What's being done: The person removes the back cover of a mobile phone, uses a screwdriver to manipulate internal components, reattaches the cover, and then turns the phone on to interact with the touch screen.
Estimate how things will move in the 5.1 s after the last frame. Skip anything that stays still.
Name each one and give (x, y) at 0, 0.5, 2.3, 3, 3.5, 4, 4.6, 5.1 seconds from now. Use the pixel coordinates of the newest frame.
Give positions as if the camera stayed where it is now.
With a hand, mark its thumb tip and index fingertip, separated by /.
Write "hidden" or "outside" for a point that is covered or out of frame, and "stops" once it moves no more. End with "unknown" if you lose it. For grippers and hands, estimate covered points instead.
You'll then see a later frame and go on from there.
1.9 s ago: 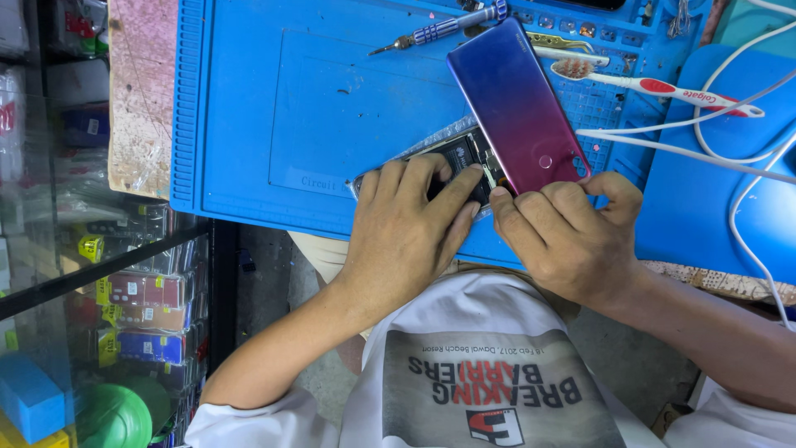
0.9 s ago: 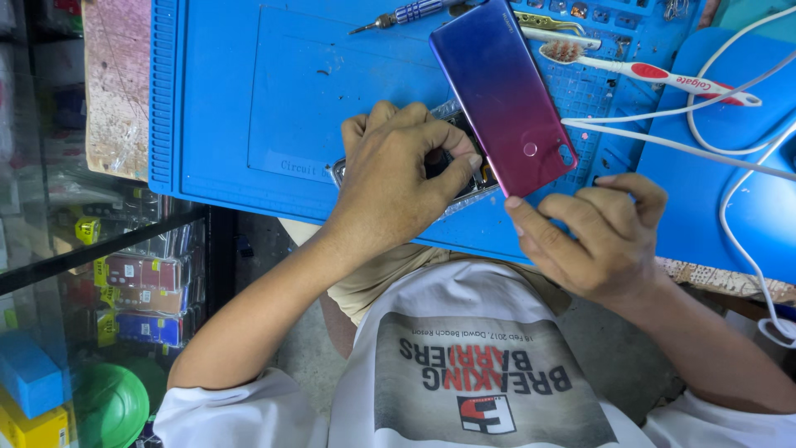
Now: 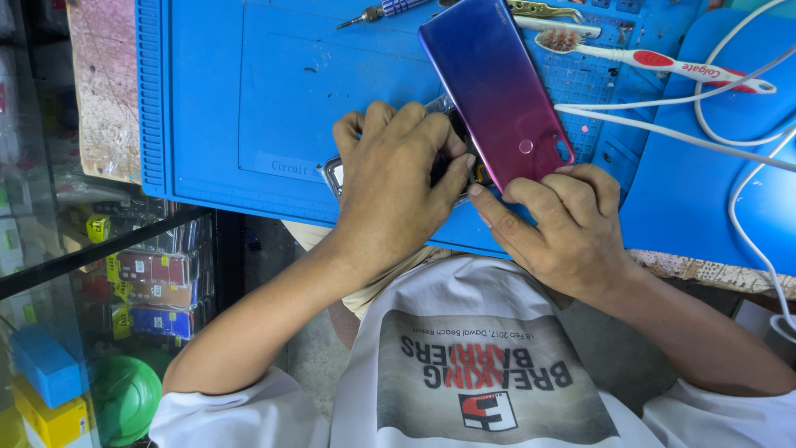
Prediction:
black smartphone body: (438, 157) (430, 150) (416, 181) (416, 181) (416, 181) (419, 142) (418, 138) (436, 154)
blue precision screwdriver: (399, 5) (399, 5) (582, 205) (562, 295) (555, 291) (527, 177) (506, 177) (507, 188)
left hand: (468, 161)/(454, 158) (472, 210)/(472, 159) (301, 234)/(333, 236) (464, 264)/(465, 265) (458, 262)/(460, 264) (446, 214)/(477, 170) (443, 216)/(478, 171) (412, 131)/(431, 84)
right hand: (491, 216)/(475, 195) (492, 217)/(481, 196) (606, 198)/(614, 158) (593, 310)/(630, 299) (578, 306)/(629, 303) (524, 192)/(556, 165) (516, 202)/(532, 173) (533, 213)/(517, 177)

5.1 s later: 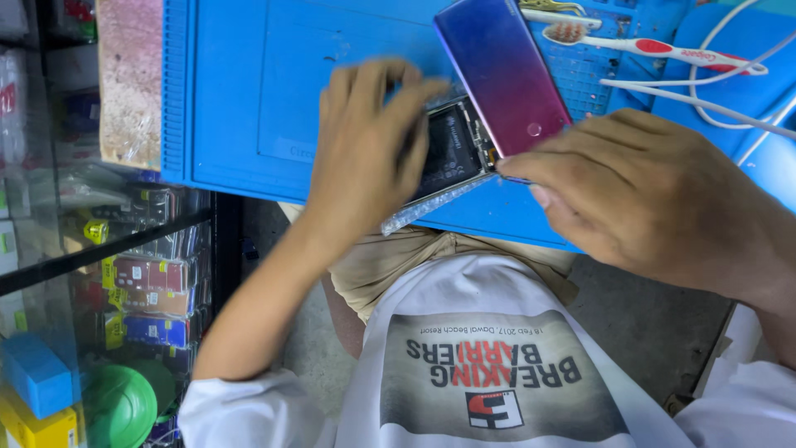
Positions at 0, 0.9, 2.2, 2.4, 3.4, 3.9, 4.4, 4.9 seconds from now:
blue-to-magenta phone back cover: (504, 77) (510, 56) (522, 64) (522, 64) (505, 67) (554, 46) (568, 40) (586, 32)
black smartphone body: (445, 149) (448, 143) (457, 134) (450, 140) (439, 151) (474, 85) (489, 38) (487, 75)
blue precision screwdriver: (516, 178) (532, 168) (513, 172) (515, 168) (576, 170) (602, 171) stops
left hand: (422, 127)/(442, 82) (429, 122)/(488, 85) (477, 189)/(478, 124) (480, 192)/(480, 123) (417, 223)/(418, 157) (426, 117)/(432, 91) (407, 77)/(423, 50) (403, 95)/(422, 63)
right hand: (540, 201)/(526, 166) (545, 193)/(542, 138) (523, 206)/(515, 157) (528, 204)/(531, 167) (541, 160)/(517, 109) (641, 70)/(630, 57) unknown

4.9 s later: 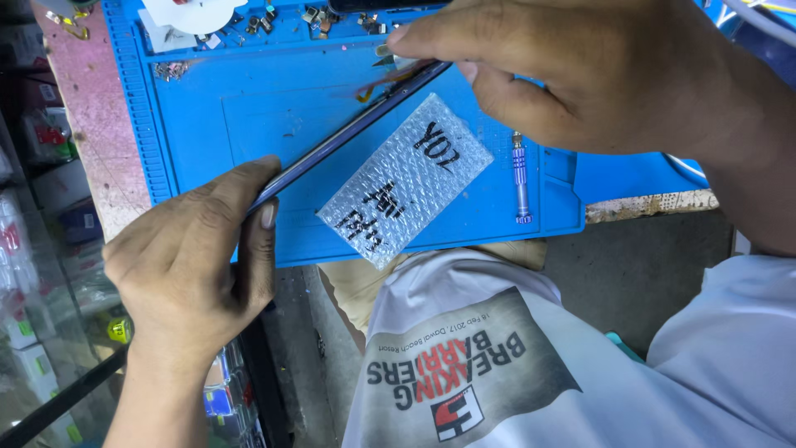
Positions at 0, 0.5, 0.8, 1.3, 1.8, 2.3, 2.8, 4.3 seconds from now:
blue-to-magenta phone back cover: (417, 68) (399, 78) (441, 148) (459, 157) (451, 154) (450, 184) (418, 196) hidden
black smartphone body: (342, 137) (370, 154) (400, 210) (408, 216) (419, 215) (400, 235) (410, 215) (283, 218)
left hand: (265, 188)/(261, 160) (341, 191)/(343, 173) (397, 259)/(397, 235) (386, 293)/(380, 258) (406, 410)/(423, 367) (408, 218)/(441, 130) (409, 254)/(383, 174) (291, 300)/(301, 185)
right hand: (491, 67)/(432, 46) (491, 113)/(451, 103) (507, 215)/(491, 203) (510, 231)/(482, 219) (470, 241)/(480, 208) (485, 232)/(479, 207) (498, 221)/(503, 177) (435, 274)/(430, 178)

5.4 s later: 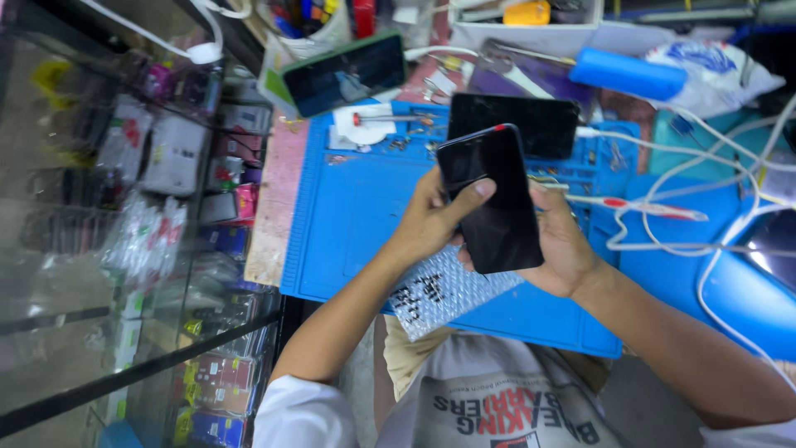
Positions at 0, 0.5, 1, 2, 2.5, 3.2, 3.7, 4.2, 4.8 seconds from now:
black smartphone body: (490, 199) (478, 171) (449, 167) (435, 185) (447, 185) (457, 189) (487, 198) (490, 203) (493, 203)
left hand: (488, 186)/(490, 169) (431, 151)/(491, 156) (394, 123)/(477, 127) (380, 137)/(469, 124) (389, 138)/(478, 128) (399, 146)/(485, 140) (475, 178)/(478, 161) (479, 185)/(485, 168) (485, 184)/(489, 166)
right hand: (537, 180)/(467, 192) (526, 163)/(462, 163) (483, 188)/(441, 193) (478, 208)/(444, 210) (473, 249)/(456, 221) (475, 239)/(463, 217) (525, 181)/(466, 194) (524, 199)/(472, 212) (530, 195)/(471, 212)

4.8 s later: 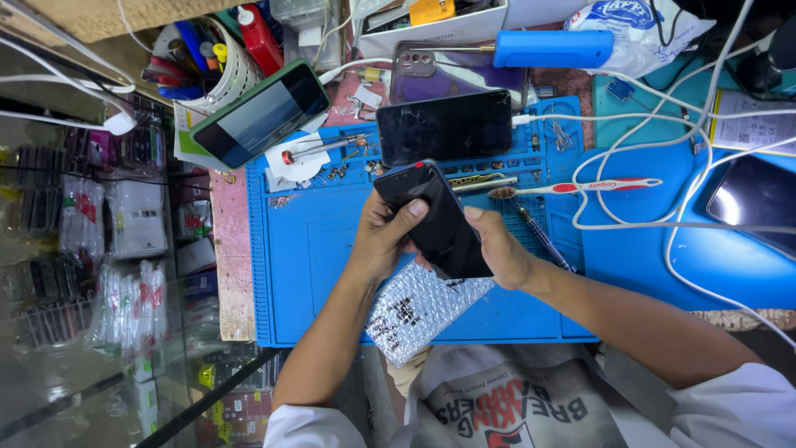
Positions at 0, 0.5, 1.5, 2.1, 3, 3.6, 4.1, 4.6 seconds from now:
black smartphone body: (434, 220) (441, 219) (445, 201) (445, 193) (416, 194) (367, 214) (376, 223) (351, 222)
left hand: (420, 204)/(423, 183) (412, 207)/(425, 169) (455, 252)/(362, 163) (355, 187)/(334, 152) (357, 189)/(417, 180) (311, 216)/(386, 179) (319, 221)/(390, 187) (293, 226)/(360, 185)
right hand: (468, 205)/(417, 232) (483, 196)/(420, 211) (492, 185)/(442, 187) (484, 176)/(431, 183) (469, 179)/(410, 199) (424, 275)/(411, 229) (433, 217)/(437, 191) (405, 289)/(389, 266)

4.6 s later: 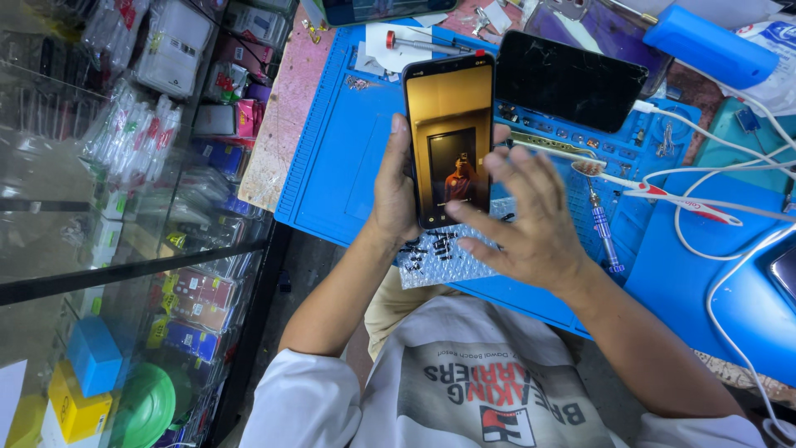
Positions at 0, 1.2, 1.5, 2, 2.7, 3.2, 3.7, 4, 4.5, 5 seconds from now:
black smartphone body: (449, 141) (429, 138) (431, 140) (456, 157) (449, 153) (441, 149) (429, 146) (429, 145) (428, 142) (432, 148)
left hand: (389, 115)/(475, 104) (373, 120)/(457, 102) (373, 121)/(458, 104) (401, 138)/(479, 123) (393, 135)/(474, 119) (384, 132)/(468, 114) (371, 132)/(459, 112) (372, 130)/(457, 110) (373, 127)/(453, 108) (379, 132)/(457, 112)
right hand: (464, 234)/(463, 205) (469, 229)/(468, 197) (469, 229)/(468, 197) (443, 255)/(447, 198) (444, 263)/(448, 207) (451, 254)/(460, 197) (482, 227)/(472, 208) (472, 239)/(458, 221) (469, 242)/(451, 223) (466, 242)/(447, 219)

